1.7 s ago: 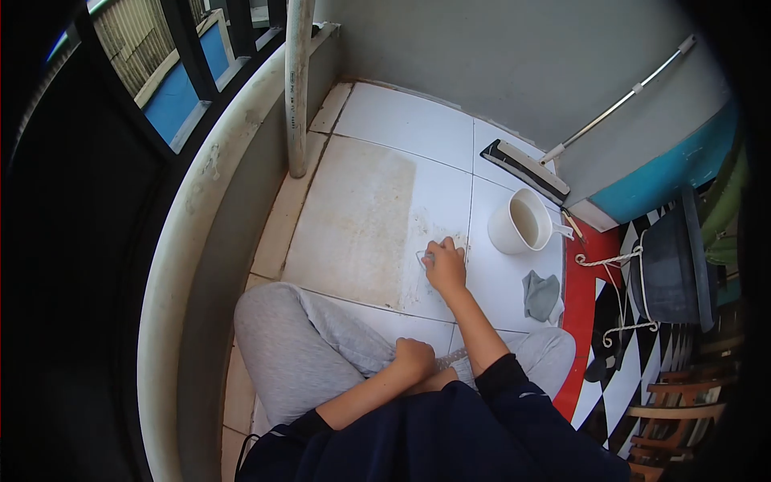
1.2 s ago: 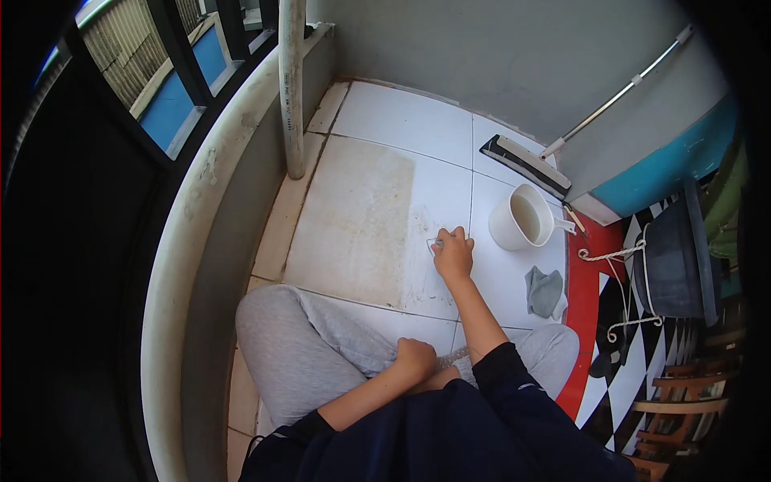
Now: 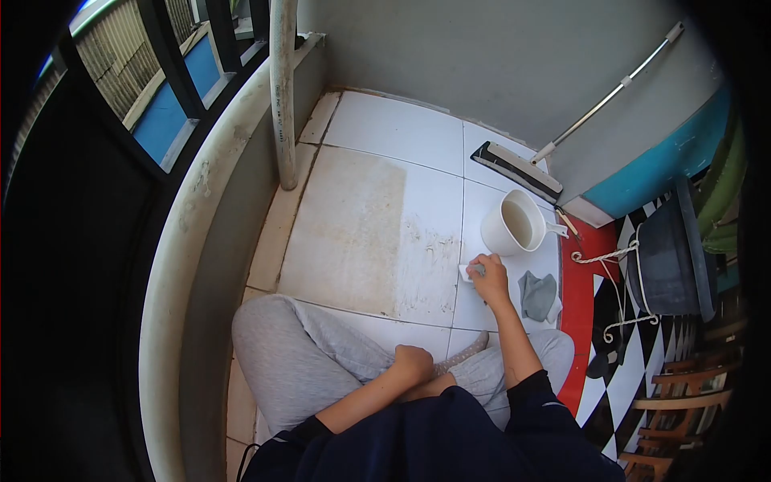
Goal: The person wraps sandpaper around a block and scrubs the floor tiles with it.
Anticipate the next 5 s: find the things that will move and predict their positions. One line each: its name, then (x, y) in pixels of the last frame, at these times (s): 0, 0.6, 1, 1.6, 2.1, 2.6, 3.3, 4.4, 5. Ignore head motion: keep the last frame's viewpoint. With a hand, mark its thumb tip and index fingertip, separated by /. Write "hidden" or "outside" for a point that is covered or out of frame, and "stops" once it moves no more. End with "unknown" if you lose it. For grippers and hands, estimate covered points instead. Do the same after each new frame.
white block wrapped in gray sandpaper: (473, 271) (470, 243) (467, 272) (466, 314) (456, 298) (458, 296) (457, 291) (450, 286) (449, 299)
right hand: (470, 267)/(474, 262) (468, 243)/(466, 234) (466, 275)/(462, 268) (463, 317)/(462, 310) (449, 303)/(447, 298) (459, 300)/(456, 292) (458, 290)/(458, 282) (452, 288)/(452, 282) (452, 301)/(450, 295)

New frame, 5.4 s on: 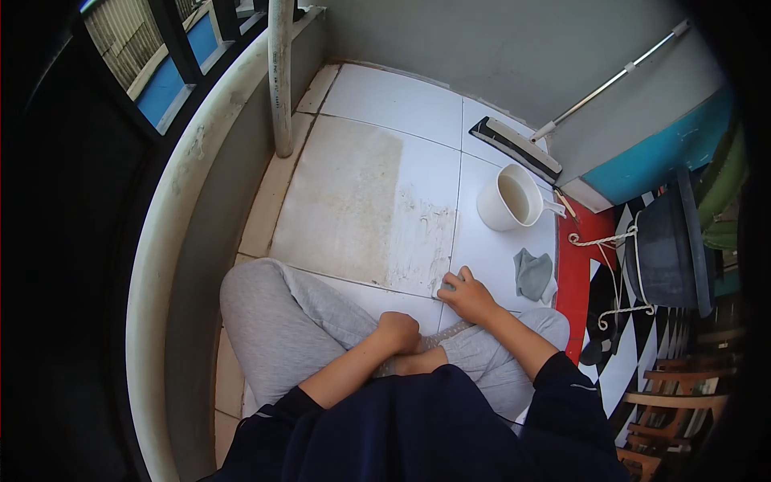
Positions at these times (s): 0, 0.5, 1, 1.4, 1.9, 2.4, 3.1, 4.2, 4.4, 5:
white block wrapped in gray sandpaper: (449, 287) (443, 288) (434, 286) (441, 289) (429, 283) (429, 286) (437, 265) (446, 244) (448, 248) (438, 224)
right hand: (449, 296)/(442, 294) (449, 296)/(442, 295) (437, 295)/(431, 294) (446, 298)/(439, 297) (432, 291)/(426, 290) (433, 293)/(427, 292) (437, 273)/(435, 268) (437, 253)/(435, 242) (436, 254)/(436, 243) (434, 226)/(437, 216)

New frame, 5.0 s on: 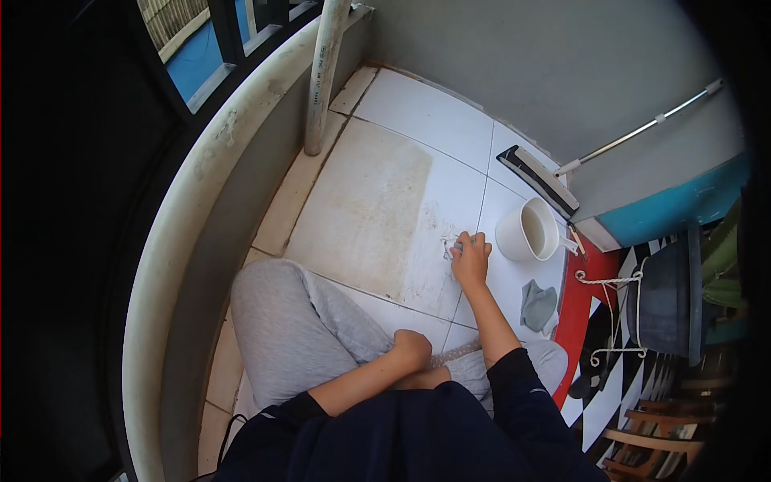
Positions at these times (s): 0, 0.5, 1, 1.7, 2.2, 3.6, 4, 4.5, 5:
white block wrapped in gray sandpaper: (459, 247) (449, 267) (438, 276) (434, 264) (424, 274) (439, 225) (436, 275) (442, 272) (461, 223)
right hand: (455, 248)/(458, 239) (446, 269)/(448, 260) (436, 279)/(437, 270) (430, 273)/(429, 264) (423, 278)/(424, 271) (436, 230)/(439, 222) (432, 278)/(434, 268) (438, 273)/(442, 266) (457, 220)/(463, 215)

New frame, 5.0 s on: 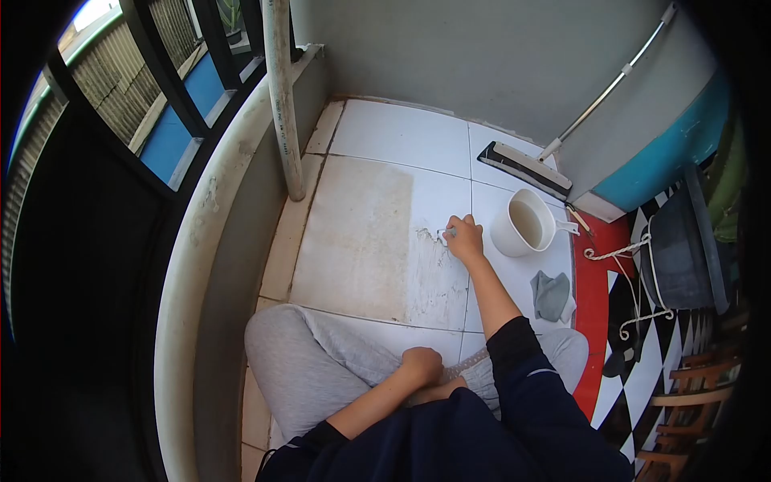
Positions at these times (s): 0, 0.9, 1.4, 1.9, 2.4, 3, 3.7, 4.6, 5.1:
white block wrapped in gray sandpaper: (451, 234) (440, 279) (432, 237) (444, 257) (458, 243) (466, 254) (471, 250) (464, 294) (450, 292)
right hand: (446, 232)/(451, 225) (435, 279)/(434, 270) (431, 238)/(433, 229) (440, 257)/(441, 250) (454, 242)/(457, 237) (461, 255)/(464, 245) (471, 242)/(473, 235) (457, 298)/(459, 288) (442, 291)/(445, 282)

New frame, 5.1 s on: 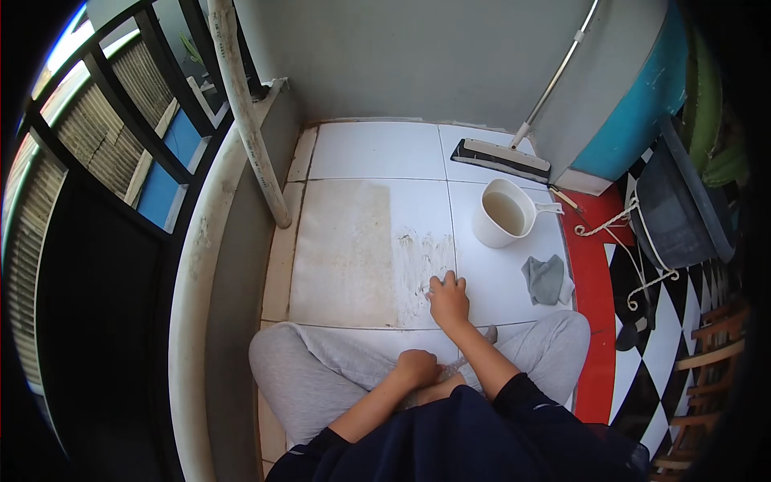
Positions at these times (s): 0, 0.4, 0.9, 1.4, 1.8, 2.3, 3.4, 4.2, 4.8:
white block wrapped in gray sandpaper: (436, 292) (424, 301) (417, 294) (419, 296) (415, 283) (408, 287) (415, 278) (440, 318) (447, 316)
right hand: (429, 292)/(430, 283) (422, 304)/(423, 294) (411, 299)/(412, 290) (414, 302)/(413, 292) (414, 285)/(414, 276) (408, 293)/(407, 285) (416, 280)/(416, 273) (437, 323)/(438, 315) (447, 320)/(445, 312)

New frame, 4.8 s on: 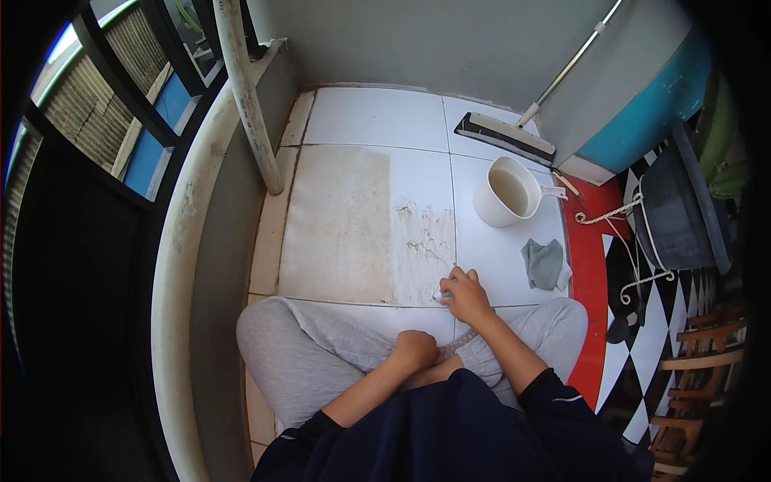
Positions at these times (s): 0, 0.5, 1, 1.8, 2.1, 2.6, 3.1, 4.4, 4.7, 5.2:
white block wrapped in gray sandpaper: (446, 295) (450, 301) (451, 298) (442, 251) (436, 254) (423, 235) (408, 224) (425, 236) (438, 247) (426, 244)
right hand: (445, 299)/(445, 290) (451, 307)/(451, 299) (452, 305)/(452, 296) (440, 253)/(440, 246) (434, 257)/(433, 250) (424, 235)/(424, 227) (408, 226)/(409, 218) (425, 236)/(427, 227) (436, 252)/(439, 235) (430, 256)/(421, 246)

